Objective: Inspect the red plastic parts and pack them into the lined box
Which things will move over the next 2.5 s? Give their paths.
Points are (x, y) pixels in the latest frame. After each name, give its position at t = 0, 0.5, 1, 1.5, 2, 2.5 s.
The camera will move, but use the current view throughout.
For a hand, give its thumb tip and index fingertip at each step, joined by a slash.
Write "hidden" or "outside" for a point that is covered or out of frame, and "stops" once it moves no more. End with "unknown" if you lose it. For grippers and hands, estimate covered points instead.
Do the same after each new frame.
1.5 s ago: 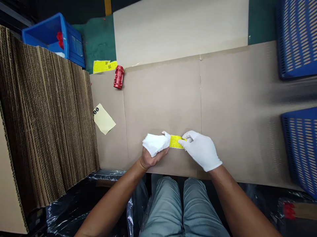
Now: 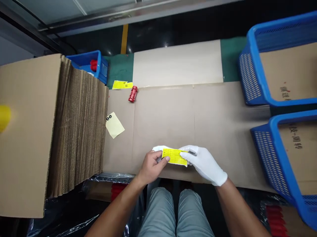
left hand: (170, 157)/(171, 160) (164, 195)/(166, 198) outside outside (129, 229)/(132, 221) (148, 218)/(142, 206)
right hand: (182, 153)/(178, 153) (177, 199)/(175, 190) outside outside (168, 195)/(167, 196) (138, 192)/(136, 190)

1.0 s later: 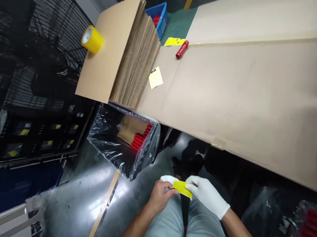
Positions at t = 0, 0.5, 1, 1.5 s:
left hand: (176, 191)/(173, 194) (175, 195)/(174, 183) (144, 153)/(147, 149) (157, 160)/(155, 151)
right hand: (188, 184)/(188, 189) (194, 193)/(191, 196) (180, 152)/(178, 153) (157, 137)/(155, 136)

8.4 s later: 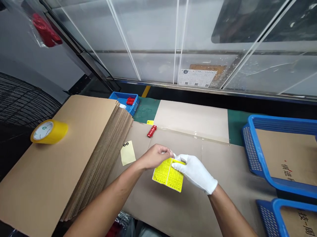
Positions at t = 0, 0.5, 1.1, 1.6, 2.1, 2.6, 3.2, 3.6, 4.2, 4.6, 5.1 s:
left hand: (176, 154)/(173, 160) (175, 161)/(172, 166) (172, 166)/(171, 170) (173, 161)/(171, 165) (166, 154)/(164, 163) (166, 151)/(164, 162) (164, 150)/(162, 159) (151, 145)/(152, 150) (140, 171)/(141, 175) stops
right hand: (173, 165)/(174, 168) (173, 168)/(174, 171) (173, 165)/(177, 174) (175, 163)/(178, 171) (172, 160)/(177, 166) (175, 154)/(176, 161) (174, 152)/(176, 159) (185, 145)/(186, 148) (143, 115)/(143, 115) (142, 121)/(144, 121) (139, 116)/(142, 117)

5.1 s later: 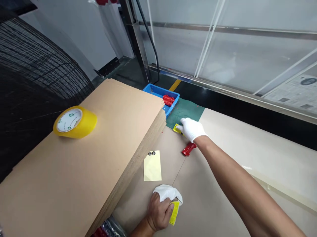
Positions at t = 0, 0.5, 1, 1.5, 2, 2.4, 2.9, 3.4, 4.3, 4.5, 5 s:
left hand: (171, 205)/(169, 208) (155, 179)/(156, 176) (159, 179)/(157, 173) (169, 190)/(169, 178) (173, 189)/(174, 182) (176, 192)/(179, 190) (174, 190)/(173, 188) (145, 188)/(147, 187) (140, 207)/(143, 207) (151, 195)/(153, 196) (206, 228)/(206, 229)
right hand: (180, 125)/(181, 126) (173, 182)/(174, 186) (187, 181)/(182, 188) (174, 182)/(176, 186) (174, 192)/(171, 195) (177, 196)/(183, 203) (178, 194)/(185, 200) (175, 174)/(177, 181) (159, 152)/(164, 159) (175, 167)/(180, 178) (238, 231)/(237, 228)

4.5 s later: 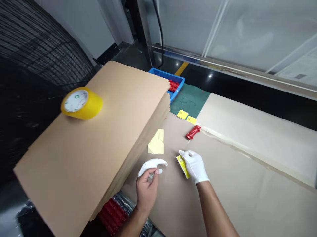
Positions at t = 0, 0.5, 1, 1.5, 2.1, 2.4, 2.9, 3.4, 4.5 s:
left hand: (157, 171)/(158, 173) (208, 198)/(208, 199) outside outside (231, 233)/(232, 236) (232, 216)/(226, 216) (238, 223)/(224, 218) (247, 234)/(236, 233) outside
right hand: (179, 149)/(184, 158) (236, 202)/(235, 200) outside outside (236, 236)/outside (252, 223)/(248, 210) (252, 228)/(240, 218) outside/(242, 222) outside

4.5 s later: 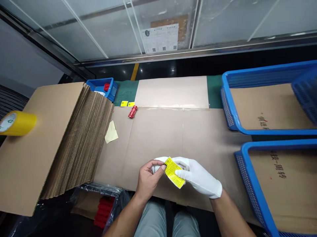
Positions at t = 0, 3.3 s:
left hand: (166, 166)/(164, 164) outside
right hand: (174, 173)/(165, 162) outside

